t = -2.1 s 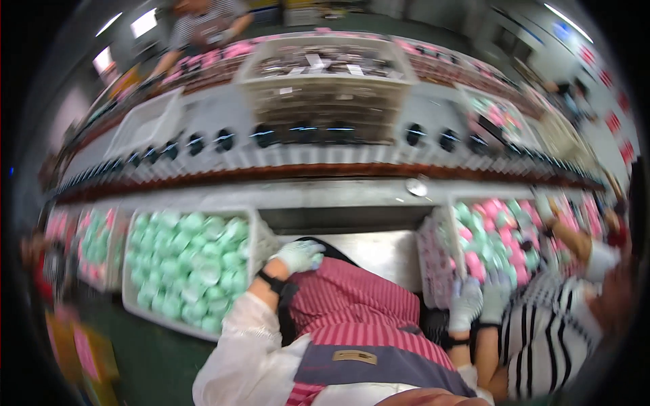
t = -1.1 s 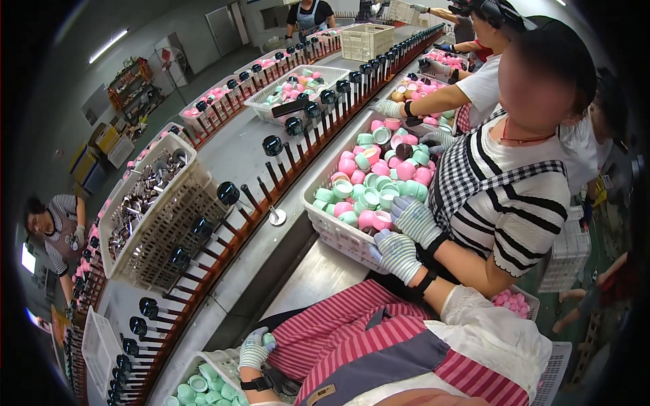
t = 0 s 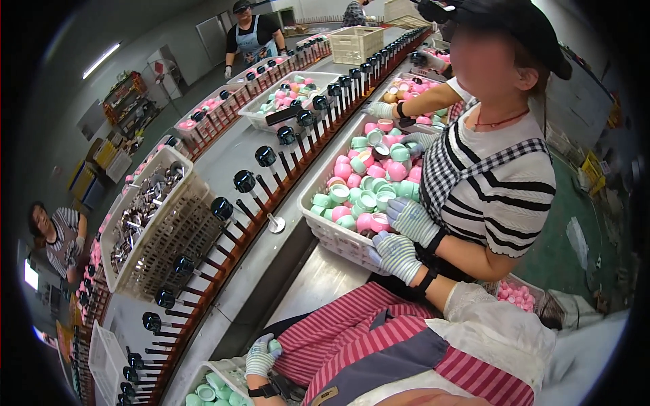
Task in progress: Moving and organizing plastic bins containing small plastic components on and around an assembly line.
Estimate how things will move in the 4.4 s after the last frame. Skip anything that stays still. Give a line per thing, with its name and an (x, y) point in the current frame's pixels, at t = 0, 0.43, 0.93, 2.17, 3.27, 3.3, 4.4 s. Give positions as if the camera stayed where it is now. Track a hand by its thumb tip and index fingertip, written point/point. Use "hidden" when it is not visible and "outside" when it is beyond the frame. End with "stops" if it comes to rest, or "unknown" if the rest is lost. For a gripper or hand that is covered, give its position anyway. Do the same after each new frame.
mint green plastic cap: (274, 347) (274, 348) (274, 351) hidden (270, 338) (271, 339) (326, 336)
left hand: (280, 353)/(270, 336) (280, 353)/(270, 337) (281, 359)/(270, 339) (306, 347)/(285, 338) (281, 339)/(264, 325) (282, 339)/(266, 324) (336, 342)/(325, 324)
right hand: (369, 251)/(380, 248) (370, 253)/(380, 248) (371, 256)/(380, 251) (402, 257)/(402, 235) (366, 255)/(373, 248) (367, 254)/(373, 247) (372, 227)/(379, 223)

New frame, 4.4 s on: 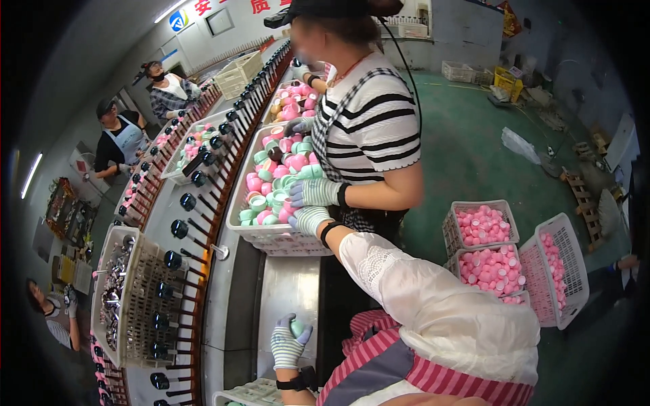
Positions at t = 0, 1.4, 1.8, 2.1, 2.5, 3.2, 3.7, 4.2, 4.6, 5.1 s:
mint green plastic cap: (298, 328) (317, 340) (326, 345) (335, 349) (337, 349) hidden hidden hidden hidden hidden
left hand: (309, 329)/(292, 318) (325, 337)/(319, 329) (333, 341)/(339, 334) (341, 351)/(341, 332) (344, 352)/(341, 338) (354, 359)/(342, 350) (338, 355)/(331, 344) (328, 349)/(317, 344) (327, 350)/(316, 348) (324, 352)/(317, 340)
right hand: (289, 220)/(296, 215) (287, 214)/(292, 208) (288, 215)/(294, 212) (288, 216)/(294, 213) (287, 214)/(295, 213) (302, 217)/(302, 208) (307, 216)/(312, 216) (287, 216)/(295, 217) stops

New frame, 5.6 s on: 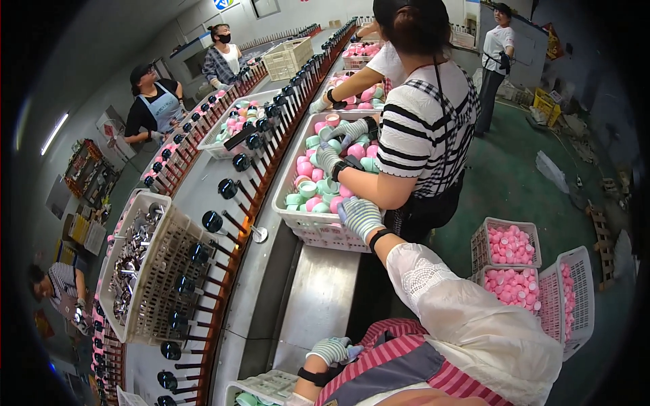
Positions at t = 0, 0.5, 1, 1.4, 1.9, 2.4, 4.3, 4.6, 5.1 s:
right hand: (341, 207)/(349, 210) (342, 208)/(347, 209) (338, 209)/(347, 210) (343, 213)/(345, 209) (334, 211)/(343, 208) (329, 213)/(346, 210) (331, 225)/(344, 211) stops

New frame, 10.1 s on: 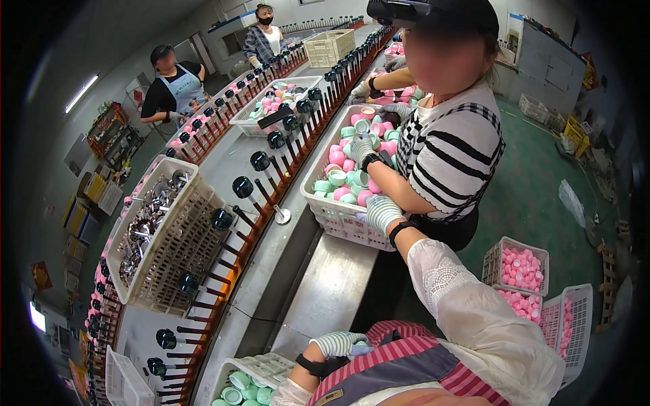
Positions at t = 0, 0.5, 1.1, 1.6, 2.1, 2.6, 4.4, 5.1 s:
mint green plastic cap: (360, 346) (360, 346) (359, 347) (360, 348) (360, 348) (360, 350) (356, 352) (354, 358)
left hand: (372, 350)/(367, 346) (372, 350)/(367, 346) (371, 351)/(366, 344) (372, 352)/(365, 347) (369, 355)/(363, 347) (368, 355)/(363, 344) (352, 368)/(360, 345) (369, 346)/(360, 350)

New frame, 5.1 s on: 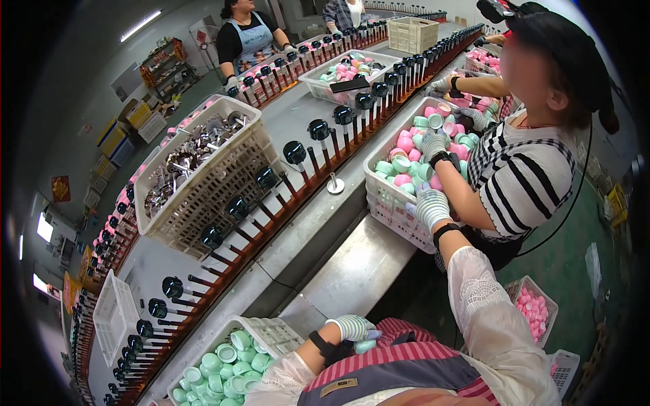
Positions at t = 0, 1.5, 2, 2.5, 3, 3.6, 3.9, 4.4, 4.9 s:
left hand: (384, 337)/(372, 338) (375, 352)/(364, 347) (370, 336)/(365, 323) stops
right hand: (409, 206)/(419, 192) (418, 207)/(430, 192) (403, 198)/(418, 193) (398, 198)/(413, 191) stops

